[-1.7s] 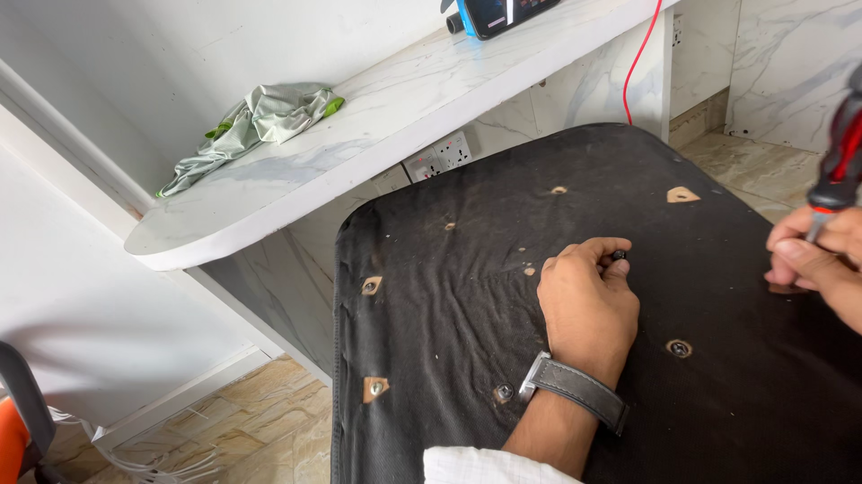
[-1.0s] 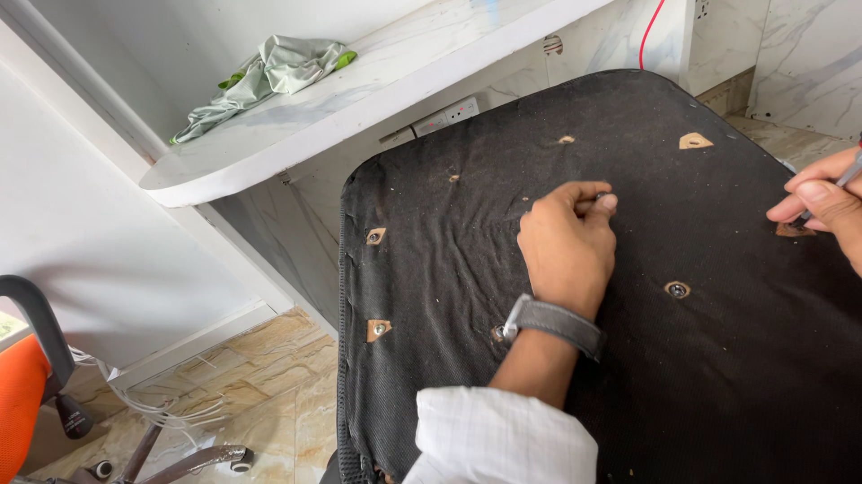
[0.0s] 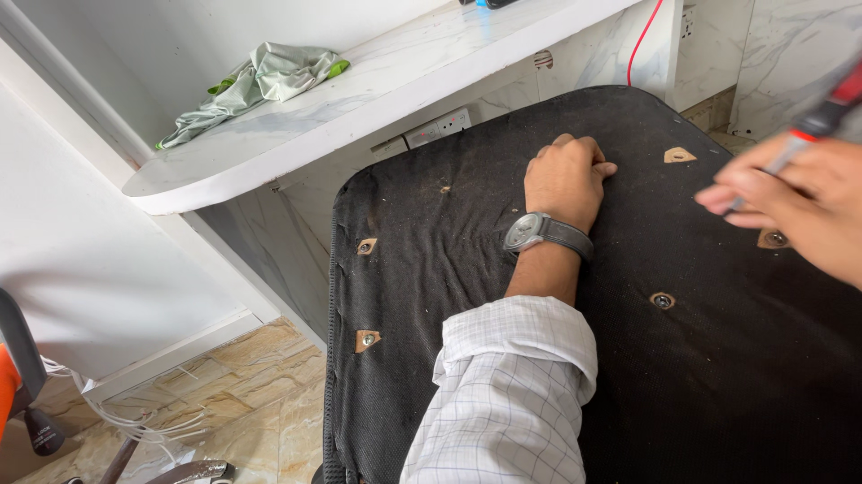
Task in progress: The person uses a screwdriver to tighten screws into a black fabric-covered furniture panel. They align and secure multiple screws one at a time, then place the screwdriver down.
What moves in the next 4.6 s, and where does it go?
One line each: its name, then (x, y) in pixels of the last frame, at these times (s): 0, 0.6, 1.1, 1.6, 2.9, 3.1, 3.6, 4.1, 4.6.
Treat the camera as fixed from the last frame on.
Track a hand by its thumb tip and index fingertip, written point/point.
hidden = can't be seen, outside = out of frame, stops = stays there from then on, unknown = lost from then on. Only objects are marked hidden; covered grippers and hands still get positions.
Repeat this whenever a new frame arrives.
red and black screwdriver: (816, 124) (691, 55) (700, 62) (686, 60) (645, 69) (642, 69) (640, 77) (640, 77) (623, 79)
left hand: (613, 164)/(597, 167) (620, 142)/(596, 152) (599, 124)/(588, 142) (544, 132)/(539, 149) (583, 153)/(584, 146) (580, 153)/(580, 147) (582, 160)/(573, 150) (576, 147)/(572, 145) (574, 146)/(567, 141)
right hand: (747, 169)/(725, 179) (640, 90)/(631, 99) (650, 100)/(640, 113) (643, 96)/(630, 119) (602, 90)/(593, 117) (606, 85)/(594, 117) (603, 89)/(587, 121) (602, 91)/(588, 122) (583, 99)/(580, 122)

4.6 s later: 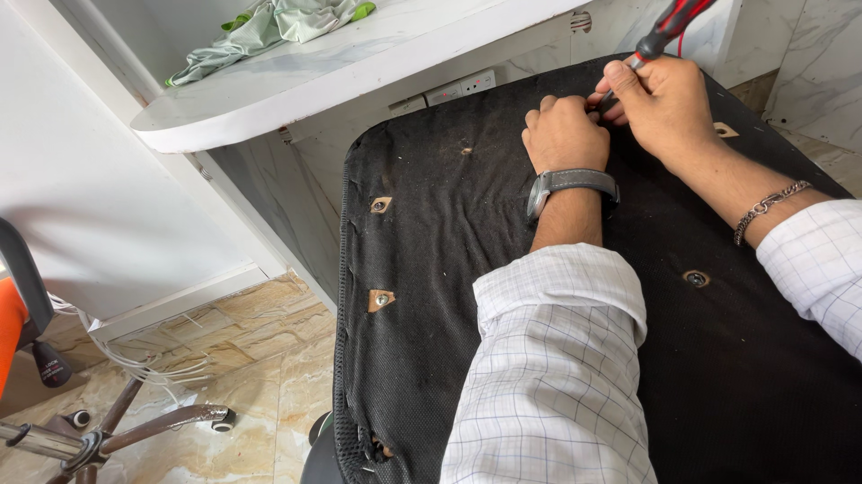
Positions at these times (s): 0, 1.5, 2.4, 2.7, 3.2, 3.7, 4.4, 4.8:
red and black screwdriver: (653, 44) (581, 52) (591, 50) (592, 46) (614, 47) (585, 49) (586, 48) (575, 50)
left hand: (593, 118)/(585, 112) (592, 75)/(582, 79) (597, 83)/(585, 75) (596, 83)/(587, 74) (605, 86)/(585, 88) (594, 75)/(578, 80) stops
right hand: (609, 65)/(603, 91) (586, 92)/(592, 112) (590, 97)/(583, 98) (592, 91)/(591, 100) (595, 97)/(585, 102) (591, 98)/(594, 103) (590, 90)/(599, 103) (587, 95)/(587, 108)

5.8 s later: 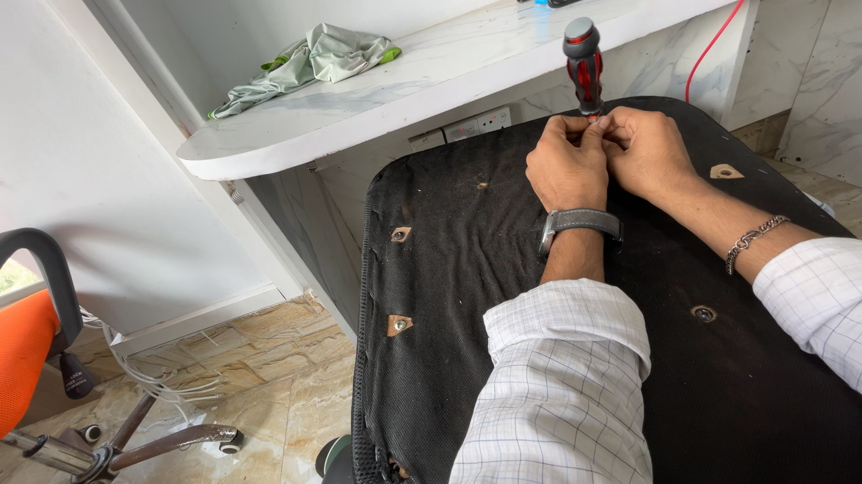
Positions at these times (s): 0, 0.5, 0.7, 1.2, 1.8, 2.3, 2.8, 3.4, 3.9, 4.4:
left hand: (602, 122)/(588, 131) (600, 123)/(586, 129) (601, 124)/(589, 125) (600, 123)/(587, 128) (595, 121)/(582, 129) (601, 125)/(586, 124) (599, 127)/(581, 114) stops

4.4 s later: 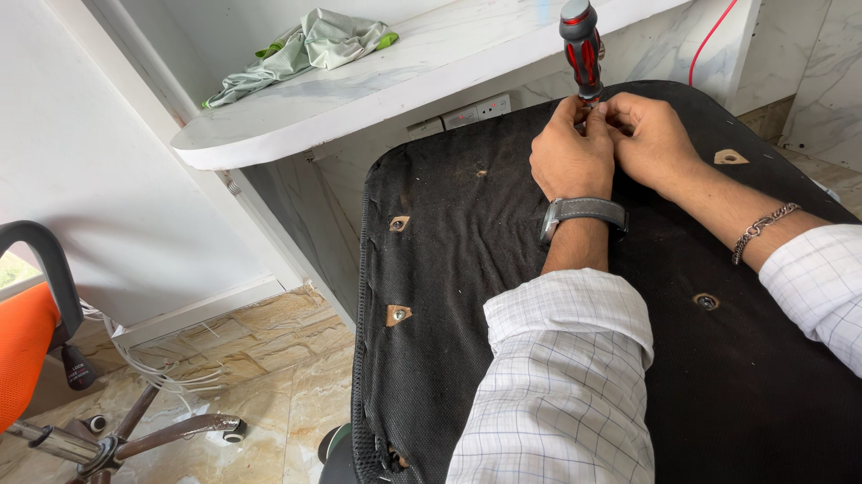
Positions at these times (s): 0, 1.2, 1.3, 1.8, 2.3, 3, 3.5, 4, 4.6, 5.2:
red and black screwdriver: (587, 77) (597, 75) (604, 74) (602, 78) (604, 79) (580, 81) (596, 81) (581, 86) (597, 84) (601, 85)
left hand: (602, 107)/(586, 102) (608, 106)/(591, 103) (609, 108)/(592, 106) (608, 110)/(593, 112) (608, 113)/(593, 113) (610, 107)/(587, 115) (609, 107)/(590, 105) (604, 113)/(585, 112) (608, 113)/(593, 111) (616, 111)/(600, 113)
right hand: (599, 124)/(594, 125) (603, 122)/(606, 129) (604, 122)/(609, 131) (603, 123)/(603, 133) (605, 125)/(609, 133) (603, 131)/(607, 135) (596, 130)/(596, 136) (599, 131)/(600, 140) (601, 135)/(602, 143) (605, 127)/(608, 141)

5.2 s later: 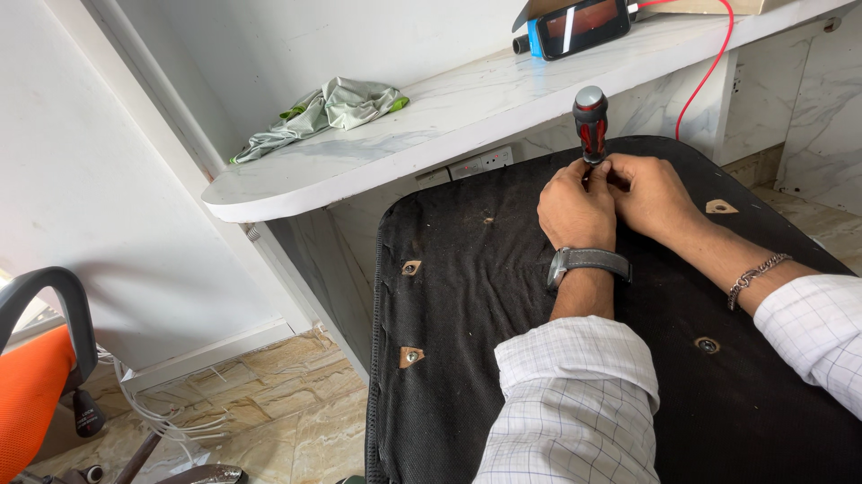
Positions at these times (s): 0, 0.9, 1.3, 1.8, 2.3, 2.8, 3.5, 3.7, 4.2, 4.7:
red and black screwdriver: (593, 140) (617, 118) (623, 112) (617, 101) (610, 106) (591, 117) (595, 113) (591, 112) (601, 110) (584, 117)
left hand: (607, 163)/(593, 165) (604, 155)/(595, 158) (612, 151)/(604, 151) (613, 150)/(604, 139) (640, 160)/(613, 133) (626, 159)/(604, 139) (614, 158)/(604, 144) (611, 156)/(602, 145) (611, 157)/(603, 151) (616, 161)/(601, 153)
right hand: (598, 176)/(601, 188) (597, 164)/(605, 175) (605, 164)/(607, 164) (613, 155)/(605, 149) (609, 162)/(611, 166) (599, 161)/(599, 164) (603, 158)/(603, 164) (598, 164)/(598, 168) (600, 165)/(597, 164) (599, 168)/(598, 172)

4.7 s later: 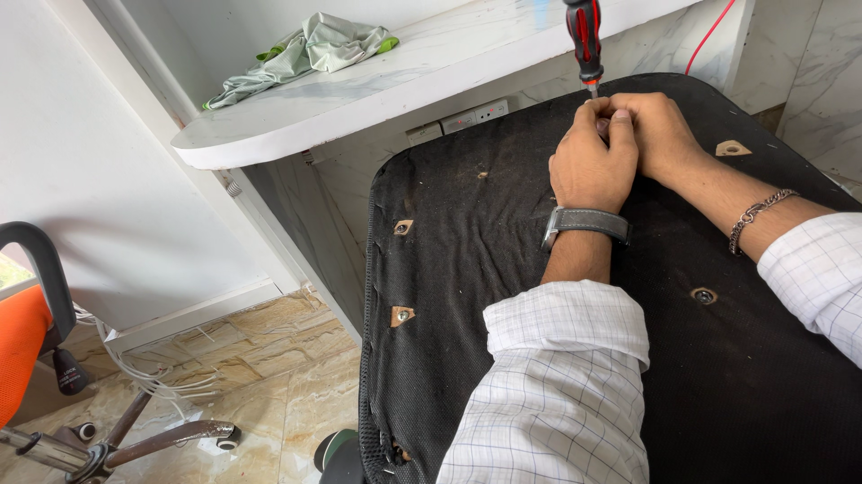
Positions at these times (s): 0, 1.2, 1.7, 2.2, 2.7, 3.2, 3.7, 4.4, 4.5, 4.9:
red and black screwdriver: (590, 65) (567, 87) (570, 73) (582, 81) (574, 84) (591, 72) (579, 89) (605, 61) (611, 61) (612, 61)
left hand: (624, 113)/(607, 105) (613, 98)/(603, 91) (594, 95)/(585, 108) (598, 86)/(565, 74) (595, 92)/(572, 94) (601, 104)/(584, 94) (602, 107)/(580, 114) (643, 103)/(580, 69) (650, 107)/(580, 69) (680, 112)/(590, 81)
right hand: (604, 124)/(603, 128) (596, 126)/(601, 133) (586, 129)/(590, 133) (587, 119)/(590, 120) (583, 121)/(587, 120) (594, 111)/(599, 121) (592, 125)/(597, 136) (595, 111)/(600, 117) (599, 114)/(603, 119) (602, 109)/(605, 112)

